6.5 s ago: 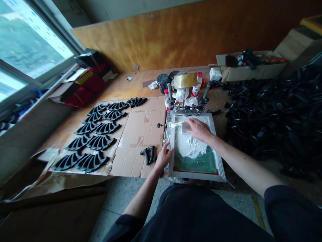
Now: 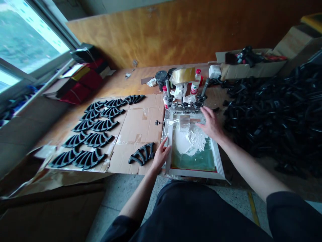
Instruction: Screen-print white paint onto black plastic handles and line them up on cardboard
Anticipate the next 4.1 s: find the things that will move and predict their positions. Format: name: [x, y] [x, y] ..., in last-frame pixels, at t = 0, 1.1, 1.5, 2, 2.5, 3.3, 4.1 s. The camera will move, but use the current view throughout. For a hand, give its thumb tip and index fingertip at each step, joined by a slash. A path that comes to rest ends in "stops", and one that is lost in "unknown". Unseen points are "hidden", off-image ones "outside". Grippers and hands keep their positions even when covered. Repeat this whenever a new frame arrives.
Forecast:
screen printing frame with yellow edge: [193, 145] [193, 146] [215, 106] [209, 109] [209, 109] [201, 136] [193, 145]
small squeegee block: [185, 124] [184, 123] [184, 111] [185, 96] [185, 96] [185, 96] [190, 149]
black plastic handle: hidden hidden [186, 143] [164, 150] [130, 165] stops
left hand: [170, 146]/[167, 139] [169, 143]/[167, 138] [154, 110]/[165, 111] [166, 149]/[169, 153] [137, 161]/[140, 171] [157, 128]/[168, 127] [170, 148]/[168, 142]
right hand: [202, 122]/[201, 113] [185, 126]/[182, 116] unknown

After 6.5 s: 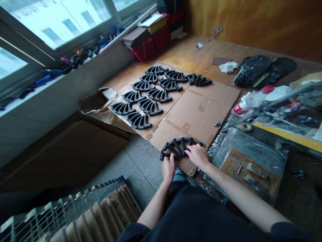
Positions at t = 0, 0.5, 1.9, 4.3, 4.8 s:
black plastic handle: [186, 144] [189, 138] [188, 138] hidden hidden
black plastic handle: [181, 145] [183, 136] [182, 133] hidden hidden
black plastic handle: [176, 147] [177, 134] [176, 130] hidden hidden
black plastic handle: [171, 149] [172, 132] [170, 130] hidden hidden
black plastic handle: [166, 156] [166, 133] [164, 133] hidden hidden
left hand: [171, 154]/[173, 161] [170, 137]/[169, 142] [182, 145]/[180, 136] unknown
right hand: [186, 151]/[188, 147] [185, 148]/[187, 141] [184, 146]/[185, 140] outside outside

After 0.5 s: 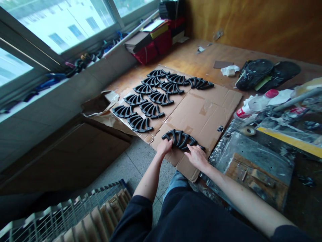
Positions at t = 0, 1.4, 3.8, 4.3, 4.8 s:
black plastic handle: [197, 145] [197, 147] hidden hidden [197, 153]
left hand: [171, 141]/[170, 146] [184, 149]/[182, 140] unknown
right hand: [186, 153]/[188, 146] [186, 151]/[186, 144] outside outside outside

